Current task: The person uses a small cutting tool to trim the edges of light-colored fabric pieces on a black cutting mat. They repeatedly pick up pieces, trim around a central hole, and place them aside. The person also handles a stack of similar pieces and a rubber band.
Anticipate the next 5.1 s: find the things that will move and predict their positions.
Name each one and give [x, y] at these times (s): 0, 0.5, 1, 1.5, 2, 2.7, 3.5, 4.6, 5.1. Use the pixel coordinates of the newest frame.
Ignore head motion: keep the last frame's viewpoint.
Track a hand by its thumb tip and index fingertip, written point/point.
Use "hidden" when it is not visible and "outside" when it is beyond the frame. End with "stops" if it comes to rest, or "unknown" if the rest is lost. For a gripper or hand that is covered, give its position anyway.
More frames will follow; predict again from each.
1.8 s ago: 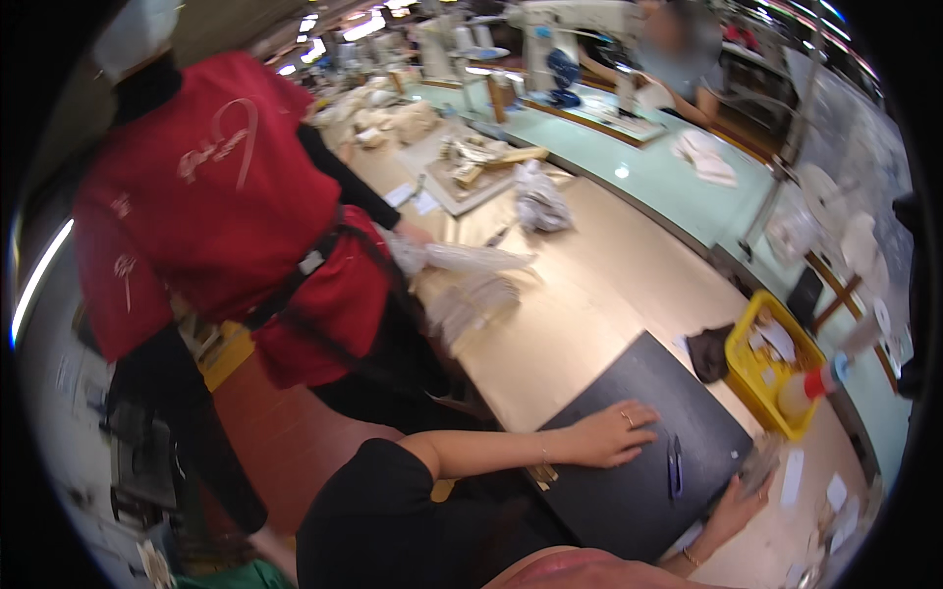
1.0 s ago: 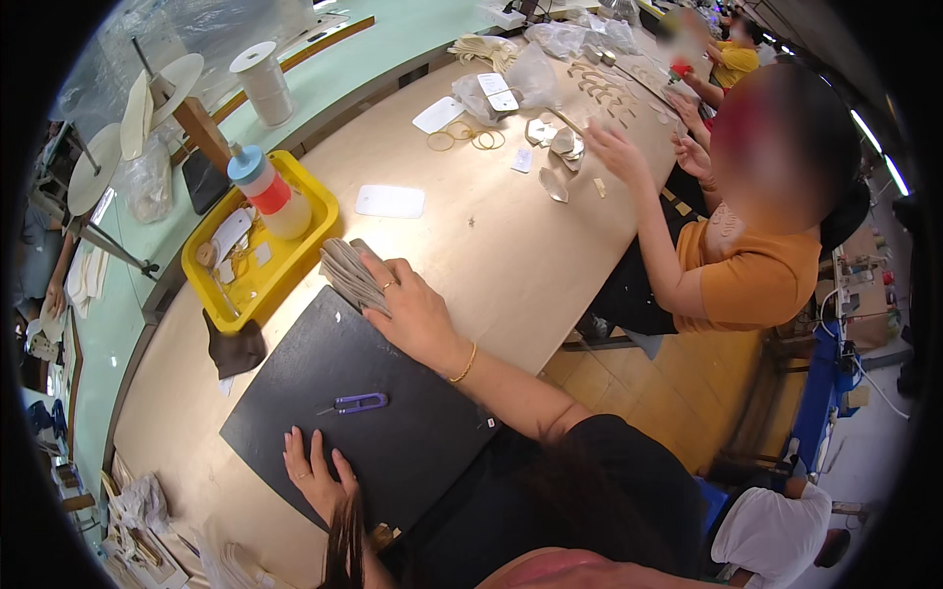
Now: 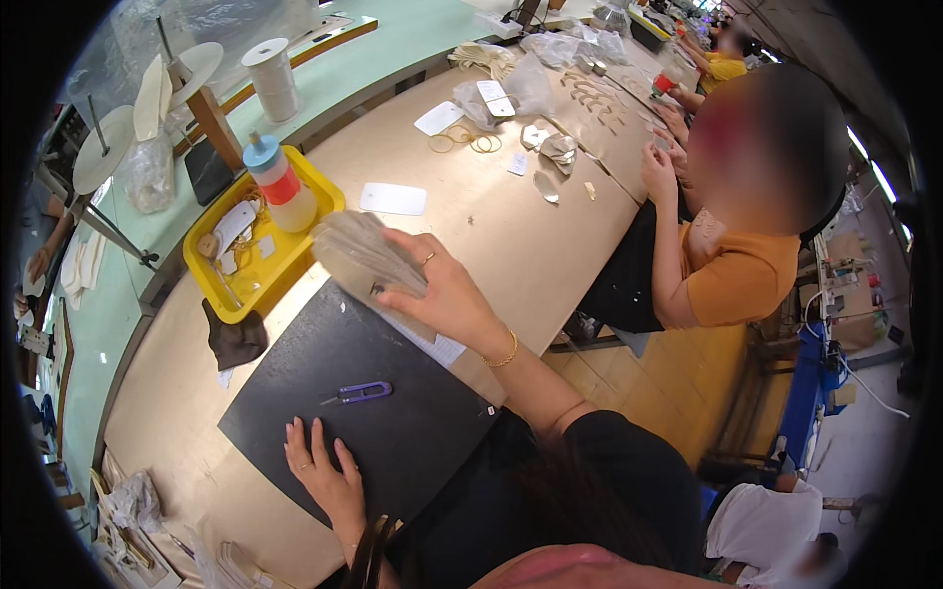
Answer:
stack of beige fabric pieces: [365, 258] [314, 474] [341, 484] [350, 471] [350, 479] [359, 482] [353, 486] [360, 482] [342, 486]
left hand: [334, 445]/[312, 422] [341, 494]/[252, 485] [366, 496]/[296, 465] [345, 487]/[319, 463] [354, 496]/[306, 475] [358, 500]/[319, 474] [369, 491]/[324, 470] [384, 493]/[342, 462] [375, 500]/[338, 471]
right hand: [384, 303]/[385, 233] [360, 464]/[311, 475] [365, 467]/[320, 482] [383, 465]/[327, 444] [387, 476]/[333, 447] [392, 482]/[334, 459] [373, 507]/[319, 464] [358, 444]/[331, 425] [234, 365]/[220, 364]

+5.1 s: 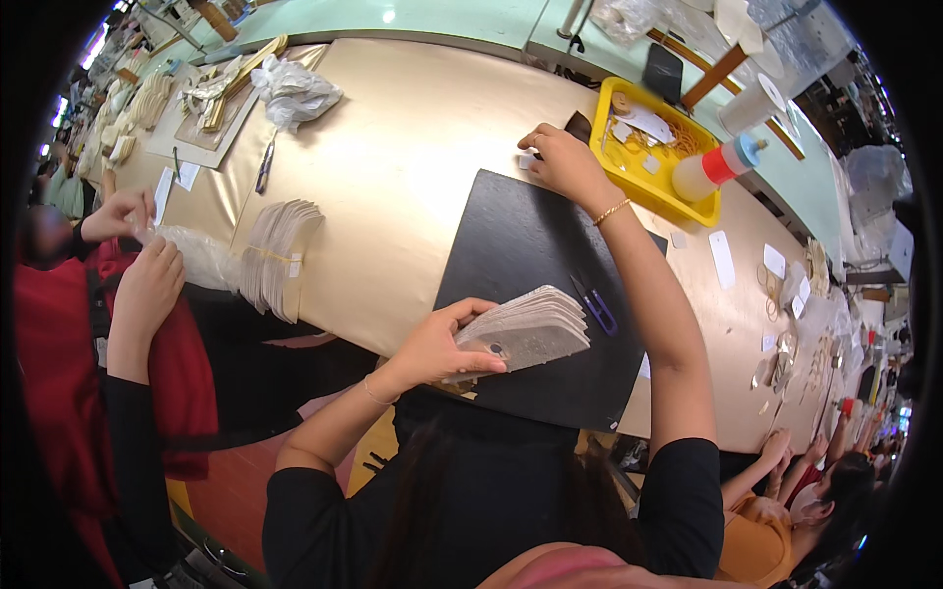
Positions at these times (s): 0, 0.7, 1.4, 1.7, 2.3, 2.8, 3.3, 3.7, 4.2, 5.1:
stack of beige fabric pieces: [522, 333] [491, 294] [483, 276] [481, 281] [483, 280] [492, 277] [501, 273] [475, 264] [539, 301] [492, 300]
small white paper label: [526, 161] [539, 175] [548, 145] [481, 269] [481, 279] [480, 273] [494, 269] hidden hidden [463, 300]
yellow rubber band: hidden hidden hidden hidden hidden hidden [632, 119] [610, 216] [593, 333] [520, 357]
left hand: [504, 366]/[501, 314] [485, 293]/[484, 287] [451, 257]/[479, 266] [447, 260]/[479, 266] [475, 273]/[477, 263] [475, 268]/[486, 264] [485, 264]/[500, 263] [428, 265]/[500, 260] [483, 300]/[557, 307] [450, 297]/[492, 299]
right hand: [534, 166]/[524, 150] [542, 181]/[546, 167] [544, 143]/[541, 132] [491, 255]/[483, 238] [527, 227]/[527, 208] [608, 132]/[613, 124] [633, 111]/[636, 111] [601, 214]/[619, 187] [577, 370]/[580, 257] [544, 419]/[539, 402]

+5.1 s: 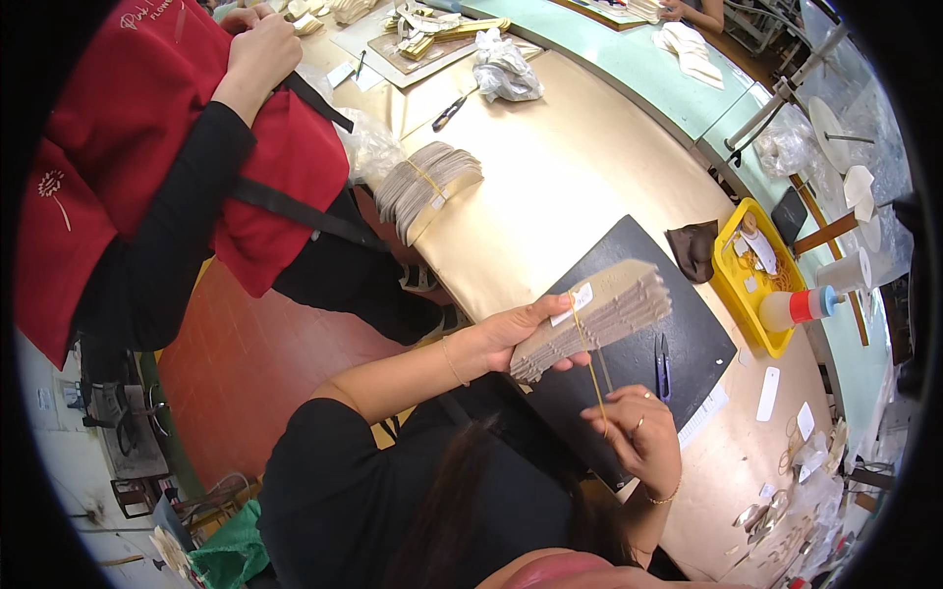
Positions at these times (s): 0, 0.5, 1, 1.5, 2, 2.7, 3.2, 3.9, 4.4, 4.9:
stack of beige fabric pieces: [592, 317] [568, 290] [543, 259] [555, 263] [573, 303] [569, 349] [562, 317] [455, 197] stops
small white paper label: [572, 303] [545, 275] hidden hidden hidden [572, 348] [572, 322] [461, 210] [456, 220] [456, 220]
yellow rubber band: [595, 371] [585, 344] [579, 301] [594, 304] [582, 329] [631, 374] [570, 310] [455, 203] stops
left hand: [566, 293]/[588, 319] [533, 259]/[568, 280] [505, 234]/[555, 255] [507, 239]/[575, 258] [536, 273]/[599, 305] [577, 349]/[583, 325] [566, 317]/[566, 287] [457, 218]/[450, 192] [458, 168]/[437, 123] [459, 161]/[440, 142]
right hand: [591, 431]/[593, 414] [576, 404]/[598, 392] [688, 390]/[643, 385] [675, 359]/[685, 324] [684, 359]/[680, 299] [581, 410]/[661, 300] [600, 351]/[624, 311] [607, 341]/[615, 320] [590, 343]/[596, 322] [586, 344]/[591, 325]

